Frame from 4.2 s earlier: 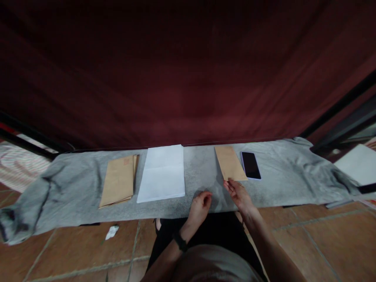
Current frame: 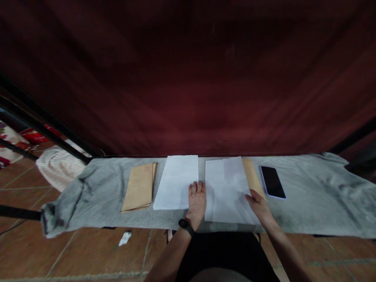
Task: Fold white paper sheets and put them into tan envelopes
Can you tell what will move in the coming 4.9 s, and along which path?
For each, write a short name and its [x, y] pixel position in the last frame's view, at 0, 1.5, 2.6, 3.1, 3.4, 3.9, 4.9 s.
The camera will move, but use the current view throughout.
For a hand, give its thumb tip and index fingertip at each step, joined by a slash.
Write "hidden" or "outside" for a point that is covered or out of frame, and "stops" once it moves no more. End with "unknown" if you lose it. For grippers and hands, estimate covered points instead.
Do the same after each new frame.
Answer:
white paper sheet: [229, 188] [219, 187] [219, 187] stops
left hand: [200, 194]/[205, 184] [215, 202]/[212, 190] [201, 188]/[201, 181] [202, 189]/[201, 181] [202, 189]/[201, 181] [202, 189]/[201, 181] [199, 192]/[205, 182]
right hand: [246, 196]/[242, 192] [236, 197]/[236, 182] [239, 184]/[236, 177] [260, 178]/[265, 169] [265, 180]/[275, 171] [255, 181]/[260, 181] [227, 192]/[225, 182]

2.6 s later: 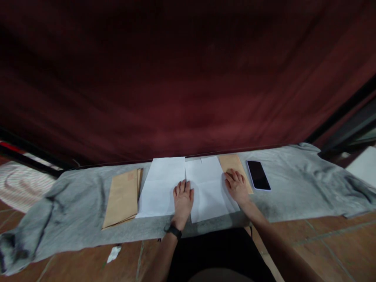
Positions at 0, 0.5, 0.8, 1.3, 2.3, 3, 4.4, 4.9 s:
tan envelope: [233, 168] [233, 168] [233, 168] [234, 173] [240, 174] stops
left hand: [190, 190]/[190, 183] [191, 191]/[190, 183] [191, 191]/[190, 183] [191, 192]/[190, 183] [189, 195]/[195, 184] [206, 197]/[204, 184] [207, 222]/[207, 204] [204, 226]/[202, 208]
right hand: [228, 181]/[225, 174] [247, 173]/[251, 164] [252, 174]/[260, 165] [243, 177]/[247, 176] [217, 191]/[214, 181] [210, 194]/[209, 183] [223, 215]/[221, 199] [227, 218]/[226, 202]

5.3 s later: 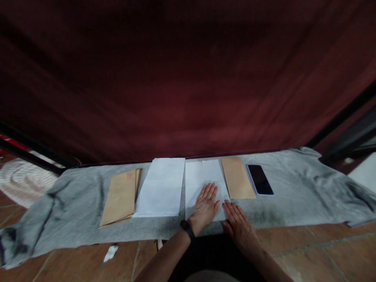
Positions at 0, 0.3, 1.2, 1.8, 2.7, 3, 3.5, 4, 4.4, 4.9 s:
white paper sheet: [205, 188] [205, 188] [205, 188] [205, 188] [207, 201] [208, 196] [207, 190] stops
left hand: [220, 203]/[217, 189] [212, 186]/[210, 176] [212, 209]/[212, 194] [200, 225]/[207, 213] [183, 228]/[189, 215] [188, 207]/[188, 210] [188, 198]/[189, 196] [187, 197]/[184, 187] [186, 198]/[187, 190] [212, 191]/[207, 180]
right hand: [225, 223]/[225, 207] [224, 222]/[223, 206] [225, 222]/[223, 206] [225, 222]/[224, 206] [237, 223]/[230, 219] [232, 202]/[230, 203] [228, 189]/[229, 179] [226, 188]/[224, 180] [209, 194]/[208, 184] [211, 198]/[206, 185]

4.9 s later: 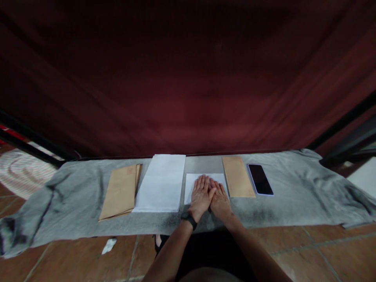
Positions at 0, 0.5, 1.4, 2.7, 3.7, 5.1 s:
left hand: [212, 189]/[208, 178] [199, 190]/[194, 179] [199, 191]/[194, 179] [200, 201]/[198, 187] [197, 202]/[194, 189] [191, 207]/[198, 198]
right hand: [211, 196]/[207, 183] [213, 194]/[216, 182] [211, 189]/[214, 178] [211, 190]/[214, 178] [217, 213]/[221, 197] [218, 212]/[221, 197]

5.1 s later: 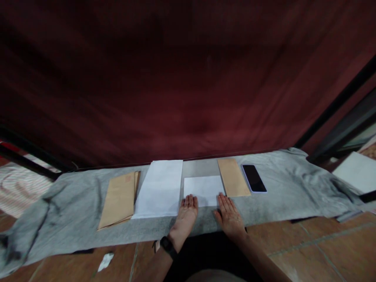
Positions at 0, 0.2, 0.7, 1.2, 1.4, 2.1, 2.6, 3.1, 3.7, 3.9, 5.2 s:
white paper sheet: [204, 190] [204, 190] [200, 188] [204, 199] [204, 199] [205, 198] [205, 198] [206, 199] [205, 198] [205, 193] [204, 188]
left hand: [190, 210]/[197, 200] [190, 207]/[197, 200] [193, 200]/[193, 199] [197, 212]/[199, 210] [194, 207]/[195, 208] [203, 193]/[200, 182] [199, 211]/[199, 200] [195, 225]/[203, 212] [190, 218]/[196, 213] [191, 206]/[193, 207] [190, 186]/[189, 184]
right hand: [216, 212]/[218, 197] [217, 210]/[219, 195] [224, 201]/[225, 187] [223, 216]/[213, 206] [221, 219]/[210, 209] [221, 220]/[211, 208] [222, 219]/[210, 209] [210, 230]/[203, 214] [225, 218]/[216, 211] [222, 205]/[219, 206] [217, 183]/[218, 182]

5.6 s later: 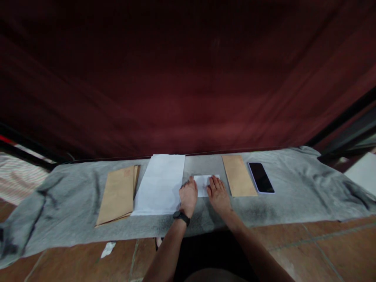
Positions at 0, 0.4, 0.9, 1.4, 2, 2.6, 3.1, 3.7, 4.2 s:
left hand: [193, 183]/[191, 180] [199, 186]/[199, 177] [206, 190]/[202, 179] [199, 191]/[194, 180] [199, 191]/[194, 180] [211, 197]/[210, 183] [209, 206]/[202, 189] stops
right hand: [208, 188]/[210, 179] [208, 189]/[210, 178] [210, 190]/[210, 179] [214, 190]/[218, 179] [205, 190]/[206, 179] [215, 192]/[213, 180] [212, 191]/[214, 179] [203, 191]/[202, 180] [209, 188]/[211, 177]

